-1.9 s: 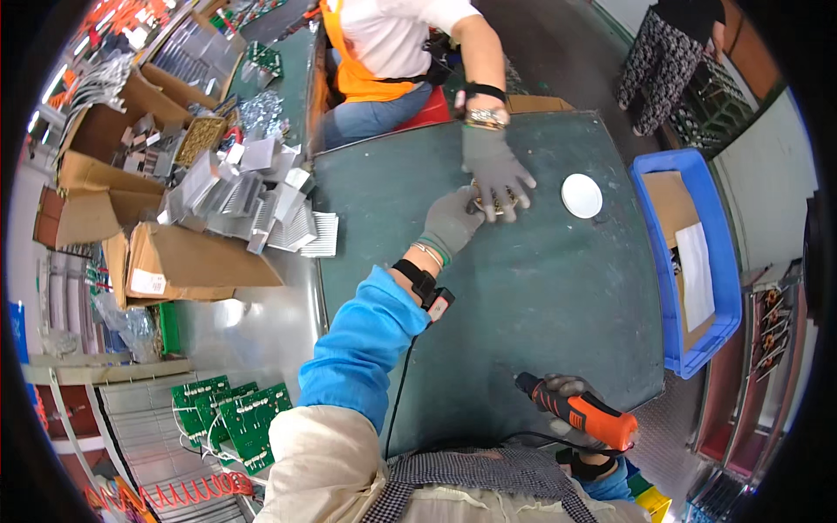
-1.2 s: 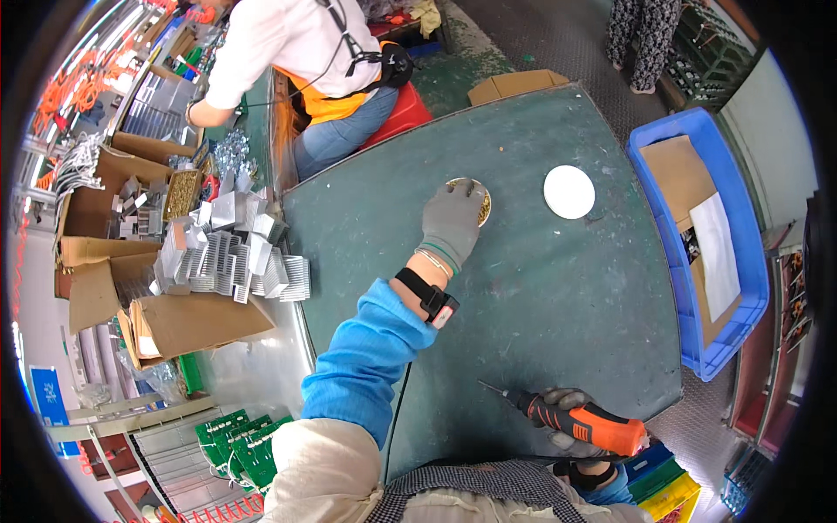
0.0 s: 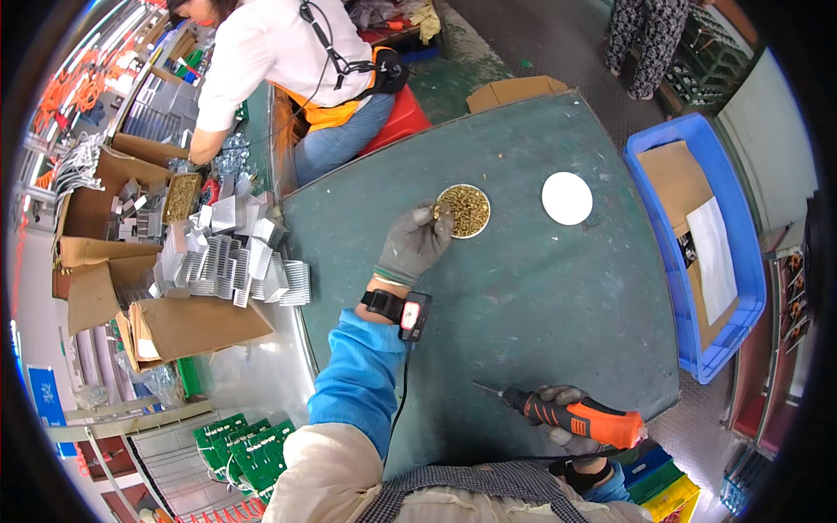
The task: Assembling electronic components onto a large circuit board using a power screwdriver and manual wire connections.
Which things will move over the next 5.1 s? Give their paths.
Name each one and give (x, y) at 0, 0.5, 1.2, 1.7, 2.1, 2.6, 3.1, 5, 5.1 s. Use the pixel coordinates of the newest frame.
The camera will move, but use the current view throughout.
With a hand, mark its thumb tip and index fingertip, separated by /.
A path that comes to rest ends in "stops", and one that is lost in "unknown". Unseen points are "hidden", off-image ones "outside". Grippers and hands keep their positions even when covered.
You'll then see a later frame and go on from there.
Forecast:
orange and black power screwdriver: (577, 418) (580, 413) (608, 377) (609, 376) (610, 378) (612, 378) (608, 379) outside outside
round white dish of brass screws: (463, 211) (463, 211) (459, 201) (511, 149) (562, 124) (570, 124) stops
handful of small brass screws: (437, 212) (429, 229) hidden hidden hidden hidden hidden hidden hidden
left hand: (425, 211)/(437, 205) (422, 208)/(435, 204) (466, 232)/(425, 195) (509, 174)/(482, 148) (555, 147)/(531, 125) (494, 133)/(481, 119) (475, 140)/(464, 140) outside outside
right hand: (553, 435)/(561, 399) (554, 429)/(564, 394) (613, 385)/(611, 357) (608, 388)/(605, 359) (603, 394)/(604, 364) (607, 393)/(607, 360) (602, 393)/(603, 364) outside outside

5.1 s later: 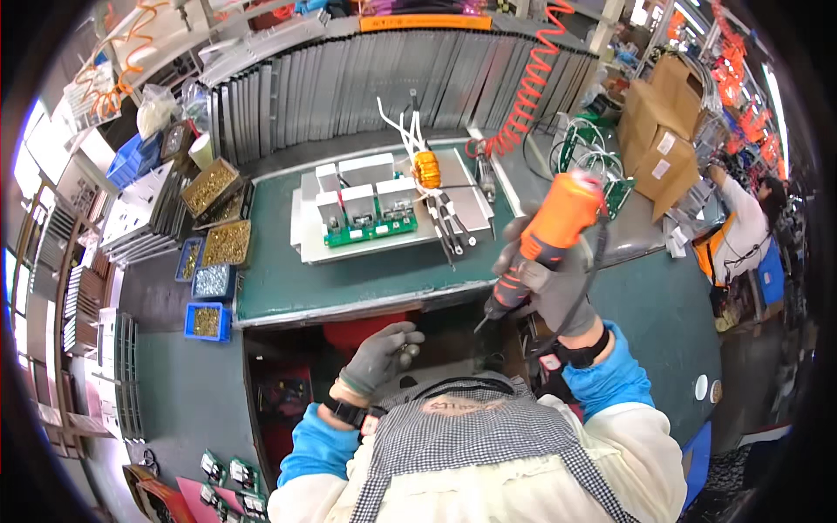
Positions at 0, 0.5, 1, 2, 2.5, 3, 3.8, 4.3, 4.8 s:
orange and black power screwdriver: (541, 246) (568, 264) (601, 206) (510, 188) (513, 168) (495, 154) (487, 149) (450, 138) (456, 130)
left hand: (402, 335)/(414, 325) (404, 322)/(405, 324) (463, 283)/(457, 276) (431, 270)/(422, 262) (410, 263)/(401, 255) (413, 264)/(402, 256) (378, 278)/(388, 278) stops
right hand: (522, 268)/(530, 211) (637, 247)/(561, 218) (676, 205)/(622, 143) (572, 156)/(527, 149) (581, 142)/(523, 118) (547, 126)/(500, 114) (467, 151)/(476, 122) (423, 167)/(422, 127) (456, 134)/(443, 119)

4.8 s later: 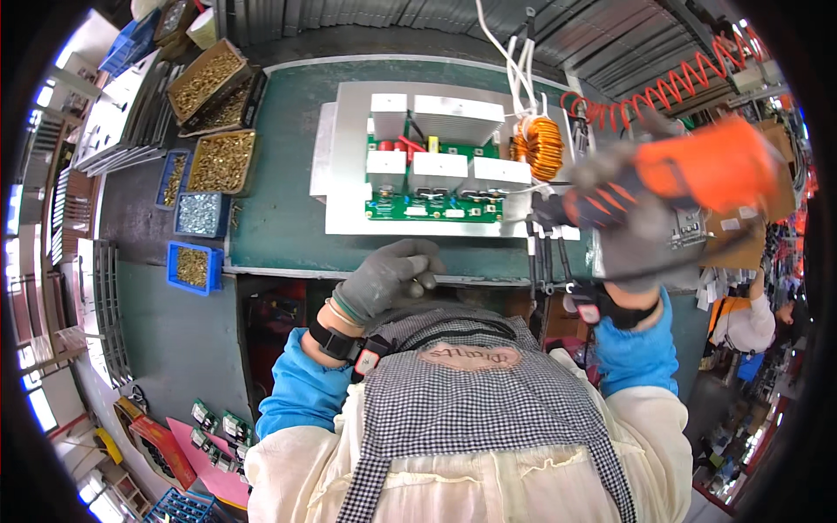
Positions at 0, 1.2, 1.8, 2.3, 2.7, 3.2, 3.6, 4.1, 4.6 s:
orange and black power screwdriver: (657, 183) (615, 184) (619, 134) (597, 122) (532, 80) (555, 76) (693, 175) (685, 228) (686, 289)
left hand: (425, 258)/(438, 258) (371, 227)/(370, 198) (311, 150)/(324, 146) (320, 142)/(336, 143) (318, 144)/(338, 146) (319, 136)/(339, 143) (310, 141)/(332, 169) (292, 146)/(326, 137) (297, 237)/(296, 221)
right hand: (657, 197)/(638, 140) (658, 171)/(581, 132) (589, 119)/(615, 90) (555, 132)/(600, 76) (468, 122)/(515, 43) (513, 107)/(525, 59) (727, 176)/(719, 131) (717, 238)/(697, 180) (724, 316)/(703, 250)

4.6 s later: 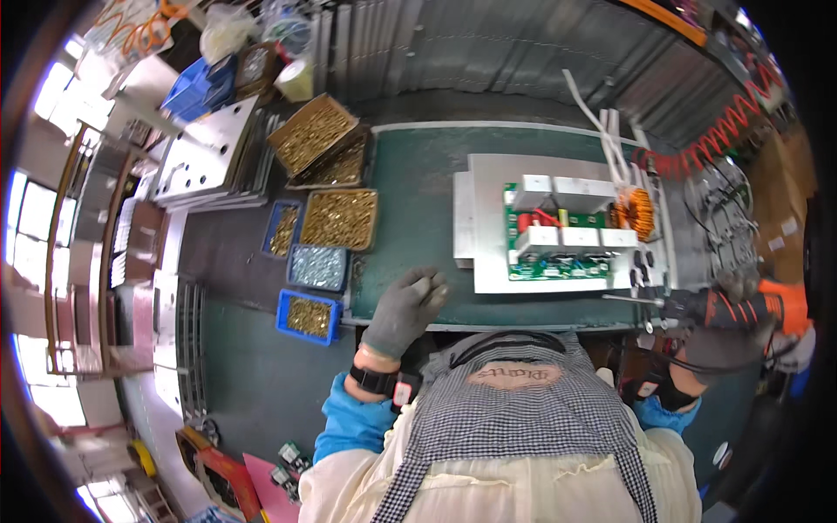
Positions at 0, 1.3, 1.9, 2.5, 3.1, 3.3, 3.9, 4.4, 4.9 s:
orange and black power screwdriver: (743, 309) hidden outside outside outside outside outside outside (695, 521)
left hand: (437, 294)/(435, 280) (703, 432)/(703, 428) (718, 459)/(719, 458) (737, 423)/(738, 420) (738, 418)/(738, 417) (734, 418)/(737, 414) (702, 455)/(699, 454) (688, 378)/(686, 373) (707, 340)/(705, 335)

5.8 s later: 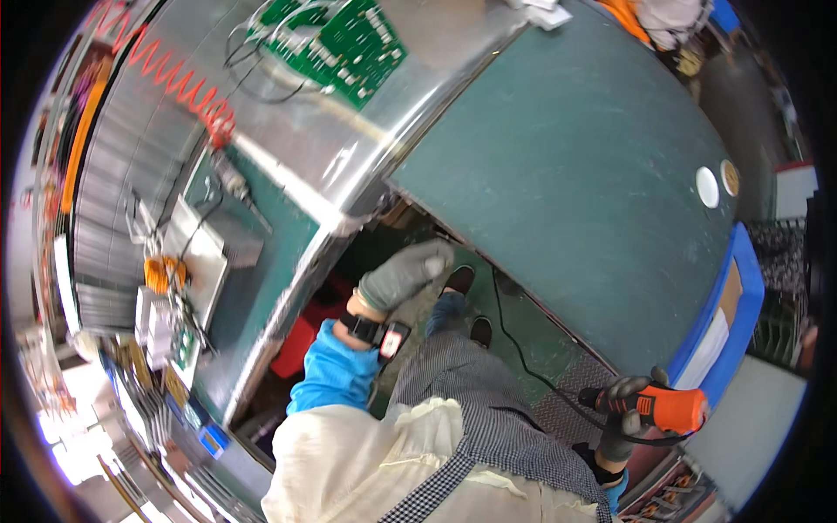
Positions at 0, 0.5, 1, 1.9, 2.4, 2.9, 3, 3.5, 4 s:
orange and black power screwdriver: (650, 404) (576, 397) (559, 417) (303, 287) (265, 209) stops
long black wire: hidden hidden hidden (183, 260) (183, 260) (149, 267) (119, 269) (124, 277) (133, 279)
left hand: (446, 257)/(452, 267) (450, 250)/(450, 248) (456, 283)/(458, 280) (229, 381)/(229, 362) (187, 307)/(180, 297) (188, 299)/(187, 295) (173, 299)/(174, 297) (163, 318)/(160, 311) (187, 327)/(169, 302)
right hand: (630, 413)/(660, 363) (565, 398)/(594, 360) (548, 407)/(576, 359) (334, 269)/(303, 280) (255, 201)/(238, 205) (122, 208)/(107, 214) (101, 236)/(86, 240) (179, 280)/(165, 289) (156, 278)/(157, 277)

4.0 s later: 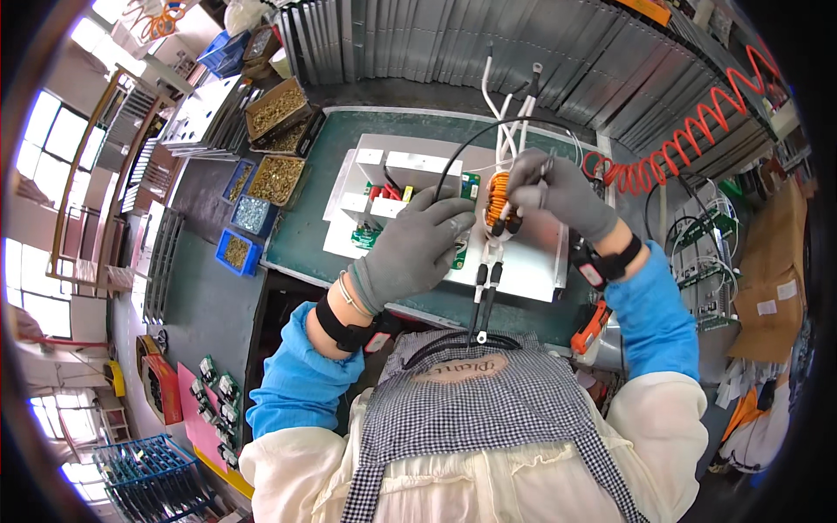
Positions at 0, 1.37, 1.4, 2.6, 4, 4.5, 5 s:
long black wire: (473, 137) (440, 179) (451, 181) (536, 193) (546, 182) (534, 221) (548, 223)
left hand: (447, 252)/(472, 219) (417, 287)/(431, 283) (414, 291)/(428, 289) (467, 193)/(471, 181) (500, 223)/(508, 214) (463, 219)/(483, 215) (464, 193)/(458, 178)
right hand: (512, 204)/(509, 202) (464, 254)/(480, 253) (464, 252)/(481, 252) (478, 260)/(500, 255) (466, 262)/(474, 252) (472, 250)/(470, 248) (470, 262)/(478, 257)

